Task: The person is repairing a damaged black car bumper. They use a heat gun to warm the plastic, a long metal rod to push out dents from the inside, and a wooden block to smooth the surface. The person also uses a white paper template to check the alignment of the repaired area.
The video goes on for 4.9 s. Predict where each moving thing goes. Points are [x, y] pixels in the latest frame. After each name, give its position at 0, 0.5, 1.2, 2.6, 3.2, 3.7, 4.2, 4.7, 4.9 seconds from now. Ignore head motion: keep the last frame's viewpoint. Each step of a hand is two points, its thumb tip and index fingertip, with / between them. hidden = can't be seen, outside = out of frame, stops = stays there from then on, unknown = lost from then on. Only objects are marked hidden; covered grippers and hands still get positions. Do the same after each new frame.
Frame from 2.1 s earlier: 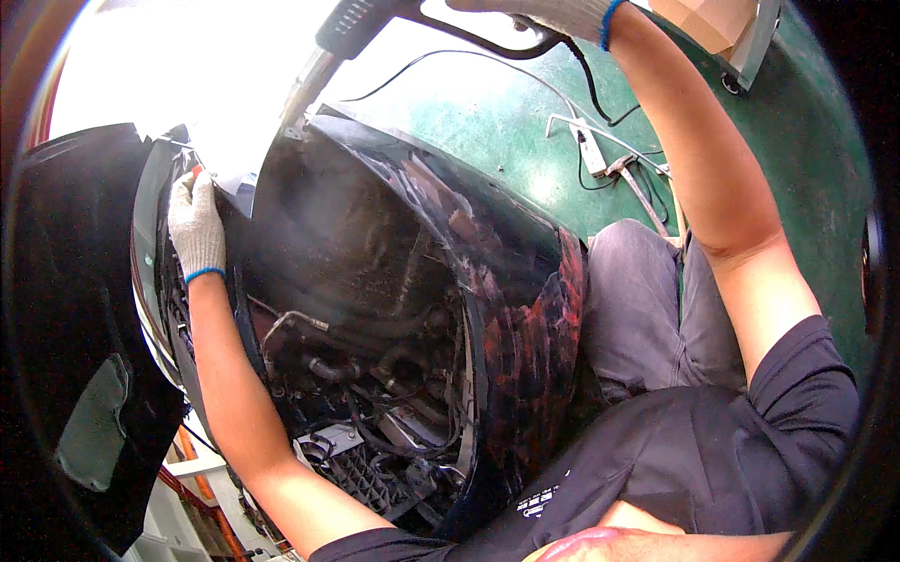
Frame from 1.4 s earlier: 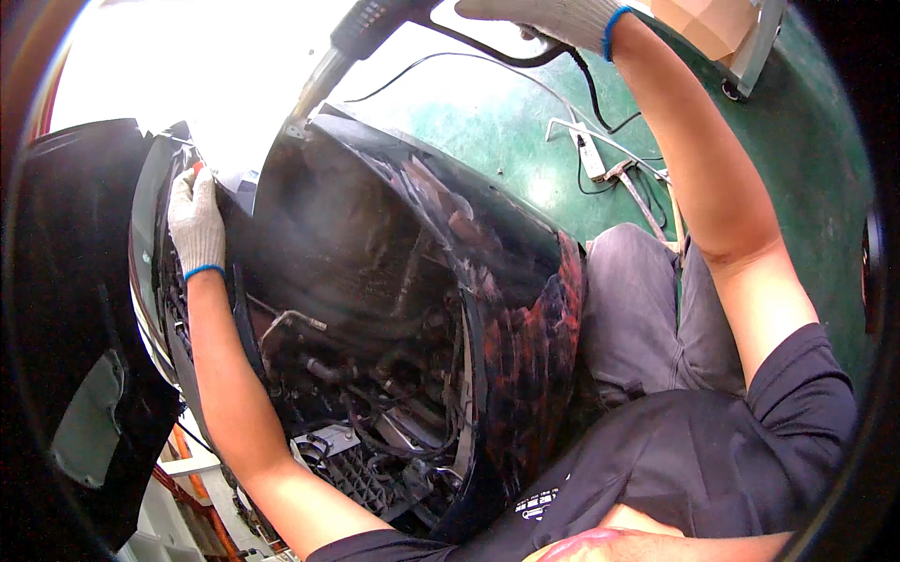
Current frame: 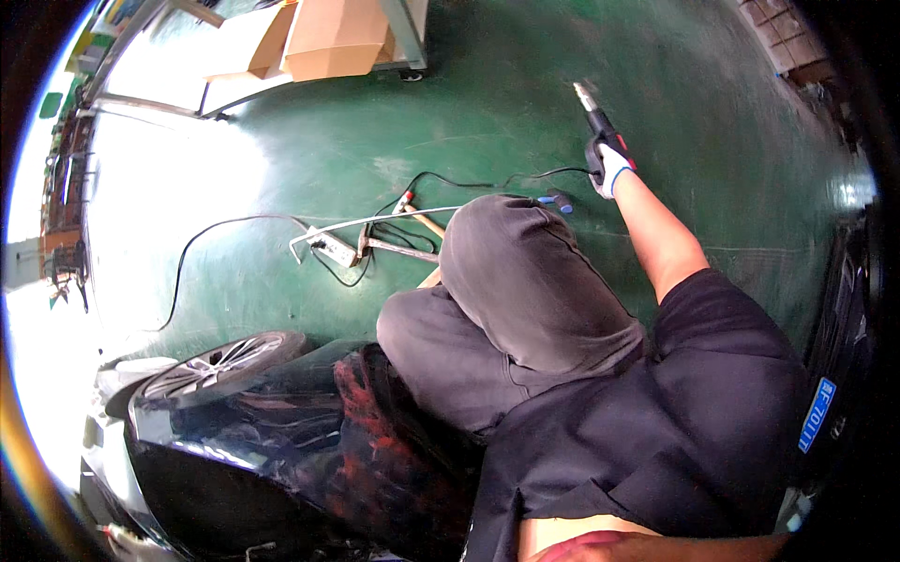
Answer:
long metal rod with blue T-handle: [415, 212] [431, 207] [417, 188] [358, 308] [362, 345] [379, 387] [365, 368] stops
small orange-handled tool: [152, 379] [336, 144] [477, 175] stops
left hand: [115, 488]/[107, 485] [330, 164]/[325, 164] [332, 207]/[320, 217] [147, 456]/[151, 457] [138, 461]/[147, 455] [137, 480]/[152, 460] [135, 471]/[146, 455] [137, 478]/[143, 455] [132, 469]/[149, 449]
right hand: [597, 140]/[595, 151] [550, 147]/[550, 157] [571, 179]/[578, 174] [705, 101]/[700, 81] [671, 179]/[650, 144] [655, 283]/[623, 259] [610, 261]/[594, 224] stops

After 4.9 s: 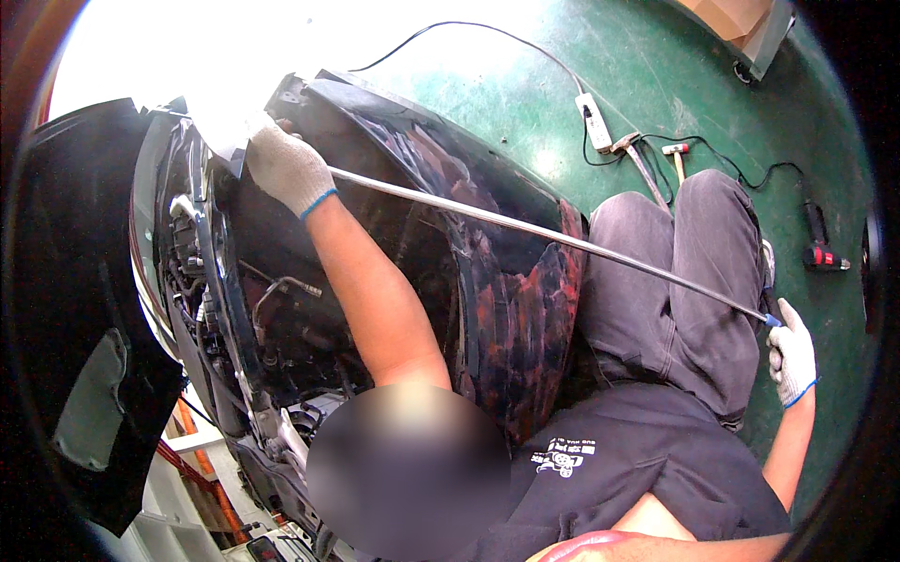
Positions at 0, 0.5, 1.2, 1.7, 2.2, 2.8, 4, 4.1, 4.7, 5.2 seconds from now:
long metal rod with blue T-handle: [546, 233] [546, 238] [543, 236] [542, 232] [554, 223] [562, 218] [555, 203] stops
left hand: [243, 119]/[279, 123] [234, 122]/[272, 120] [227, 119]/[272, 108] stops
right hand: [777, 334]/[782, 302] [773, 337]/[780, 304] [775, 345]/[783, 310] [774, 341]/[781, 307] [788, 328]/[793, 295] [795, 324]/[802, 292] [795, 304]/[798, 277] [801, 302]/[803, 275] [796, 312]/[801, 289] [783, 302]/[786, 275]

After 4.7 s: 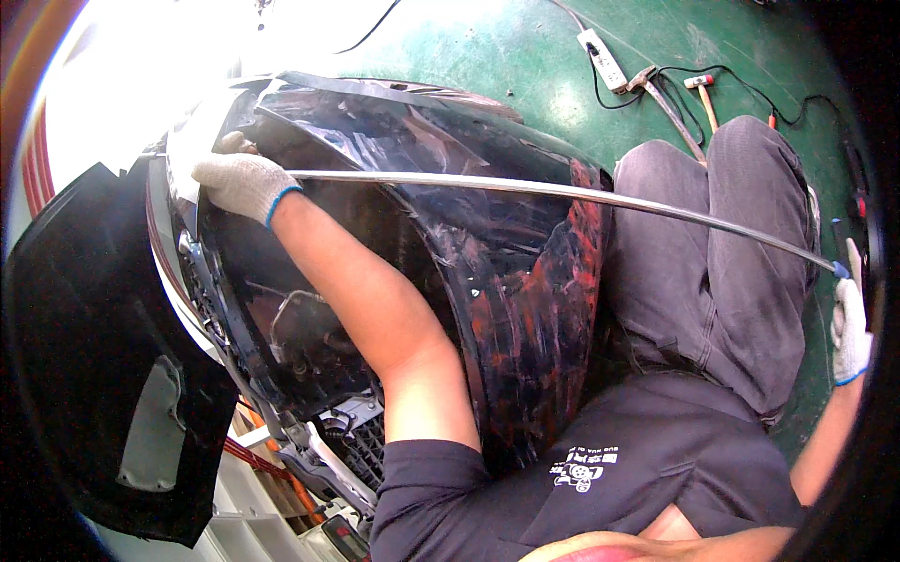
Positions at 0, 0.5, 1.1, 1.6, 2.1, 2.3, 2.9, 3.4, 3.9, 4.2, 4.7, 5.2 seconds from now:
long metal rod with blue T-handle: [555, 188] [548, 184] [554, 175] [533, 185] [521, 176] [524, 167] [538, 181] [545, 204] [527, 216] [501, 189] [514, 181] [526, 198]
left hand: [192, 162]/[233, 135] [191, 159]/[233, 133] [191, 158]/[238, 134] [250, 126]/[250, 132] [228, 99]/[224, 115] [250, 92]/[233, 105] [248, 130]/[226, 137] [246, 132]/[242, 122] [238, 153]/[247, 148] [250, 155]/[241, 154] [249, 154]/[241, 151] [247, 165]/[236, 163]
right hand: [844, 283]/[848, 253] [831, 271]/[834, 236] [846, 268]/[850, 230] [844, 279]/[845, 238] [840, 266]/[836, 222] [835, 265]/[829, 223] [837, 291]/[833, 250] [840, 318]/[832, 267] [834, 319]/[823, 270] [842, 308]/[834, 262] [845, 304]/[839, 258] [837, 300]/[834, 242]

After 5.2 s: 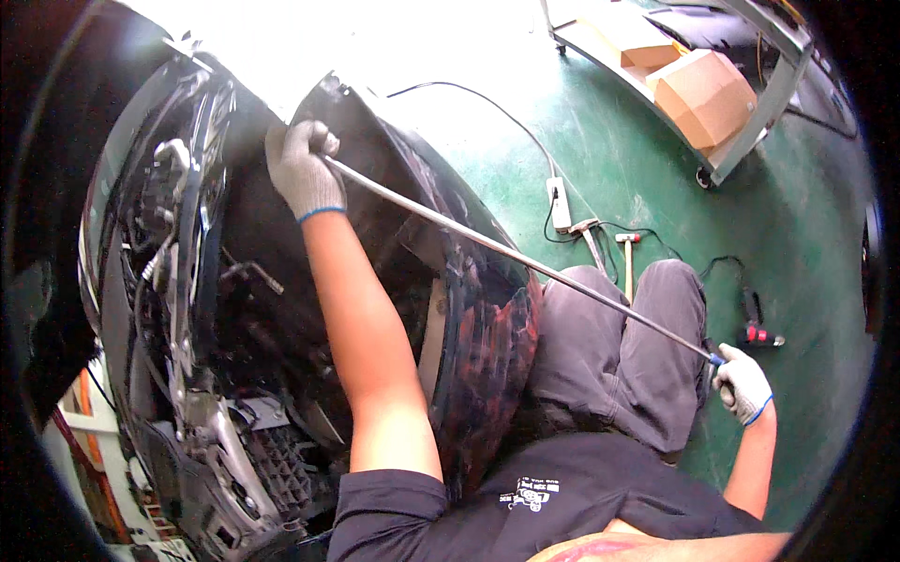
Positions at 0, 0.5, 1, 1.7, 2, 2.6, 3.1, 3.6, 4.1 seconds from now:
long metal rod with blue T-handle: [517, 256] [512, 268] [509, 288] [502, 298] [498, 303] stops
left hand: [310, 123]/[299, 116] [302, 117]/[305, 116] [307, 90]/[312, 100] [283, 86]/[312, 108] [280, 87]/[305, 107] [284, 84]/[306, 108] [280, 82]/[296, 102] stops
right hand: [724, 376]/[720, 345] [721, 375]/[712, 351] [717, 409]/[716, 379] [708, 414]/[706, 384] [702, 423]/[703, 394] [705, 420]/[703, 393] [699, 411]/[699, 384] [705, 416]/[703, 389] [696, 419]/[699, 392]

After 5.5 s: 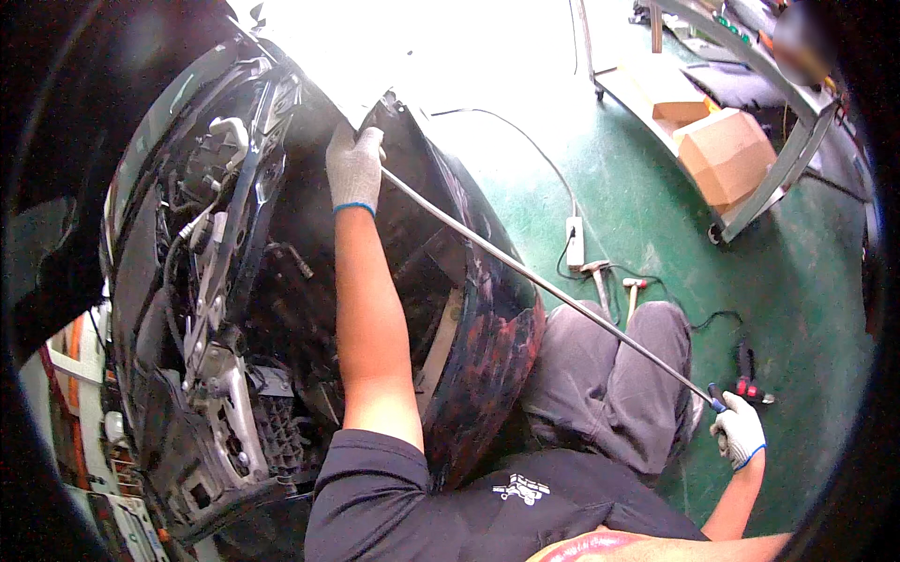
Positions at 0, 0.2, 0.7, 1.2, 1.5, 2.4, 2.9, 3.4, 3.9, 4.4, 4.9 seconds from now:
long metal rod with blue T-handle: [541, 282] [544, 308] [698, 280] [669, 291] [694, 344] stops
white rectangular light panel: hidden hidden hidden hidden hidden [366, 17] [383, 43] [567, 135] [629, 259] [631, 291] [631, 334]
left hand: [375, 133]/[375, 128] [396, 154]/[403, 149] [515, 106]/[516, 73] outside [240, 108]/[230, 108] [281, 172]/[236, 150] [282, 178]/[230, 114] [278, 174]/[229, 117] [271, 165]/[224, 122] [283, 160]/[229, 130] [289, 160]/[228, 116]
right hand: [723, 423]/[725, 394] [743, 411]/[747, 386] [736, 399]/[736, 405] [704, 404]/[703, 406] [722, 318]/[720, 317] outside outside/[387, 1] [569, 96]/[572, 100] [640, 238]/[642, 242] [640, 276]/[640, 275] [638, 316]/[641, 318]

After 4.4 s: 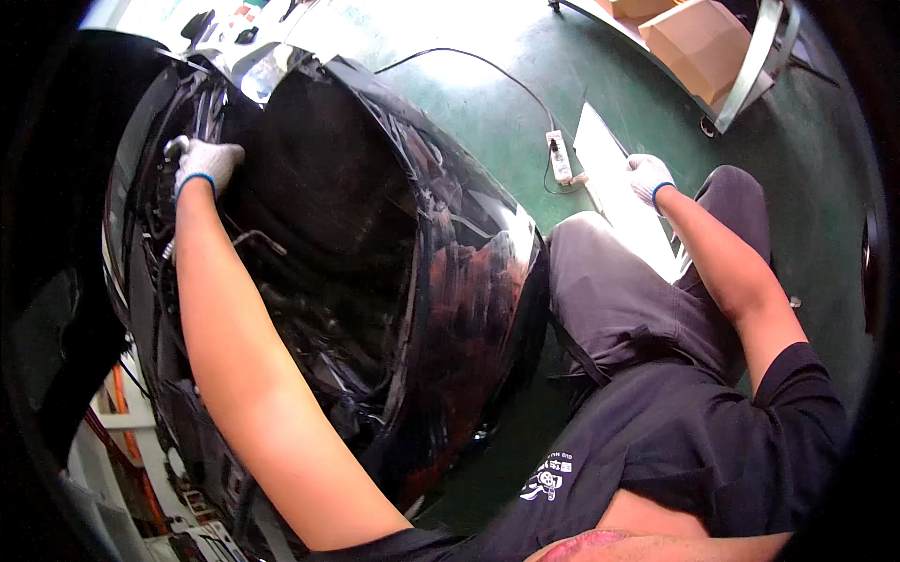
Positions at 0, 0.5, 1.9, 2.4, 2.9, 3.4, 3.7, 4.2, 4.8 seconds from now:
white rectangular light panel: [623, 194] [630, 240] [584, 445] [574, 470] [572, 471] [571, 468] [571, 463] [574, 460] [580, 457]
left hand: [235, 153]/[180, 145] [237, 151]/[173, 134] [238, 154]/[166, 148] [239, 152]/[166, 144] [245, 154]/[194, 152] [241, 162]/[173, 134] [236, 166]/[175, 133] [228, 169]/[179, 143] [219, 170]/[189, 149]
right hand: [629, 176]/[629, 176] [634, 218]/[638, 221] [593, 459]/[594, 461] [589, 480]/[590, 477] [584, 484]/[586, 482] [578, 481]/[582, 478] [577, 477]/[580, 472] [576, 475]/[581, 473] [573, 485]/[573, 481]

